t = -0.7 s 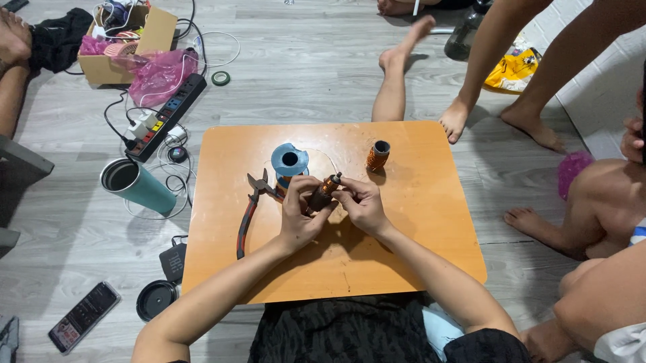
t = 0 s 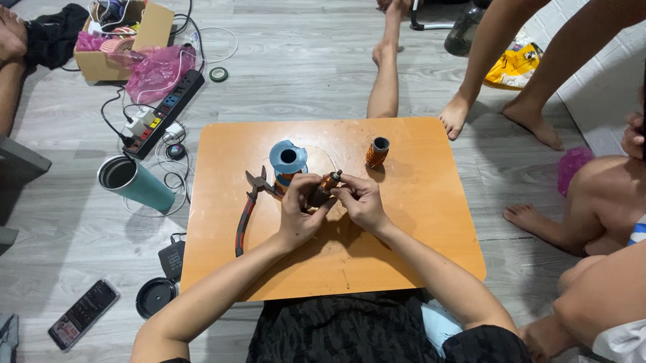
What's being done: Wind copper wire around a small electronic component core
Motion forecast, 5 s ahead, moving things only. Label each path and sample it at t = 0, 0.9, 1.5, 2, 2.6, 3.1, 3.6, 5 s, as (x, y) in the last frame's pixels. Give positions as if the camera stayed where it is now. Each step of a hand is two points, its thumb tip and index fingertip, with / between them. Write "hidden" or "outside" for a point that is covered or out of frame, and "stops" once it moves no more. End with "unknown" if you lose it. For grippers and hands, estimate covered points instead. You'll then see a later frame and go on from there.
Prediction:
dark core with copper winding: (324, 189) (325, 184) (326, 186) (323, 185) (324, 186) (322, 190) (339, 180) (341, 202)
left hand: (337, 199)/(321, 179) (326, 193)/(325, 176) (332, 195)/(321, 178) (321, 192)/(321, 177) (329, 198)/(323, 180) (328, 199)/(322, 179) (328, 193)/(327, 174) (345, 212)/(336, 203)
right hand: (332, 189)/(328, 174) (333, 189)/(326, 172) (333, 189)/(328, 174) (332, 188)/(325, 173) (333, 188)/(325, 179) (330, 191)/(323, 182) (355, 182)/(350, 177) (340, 192)/(346, 190)

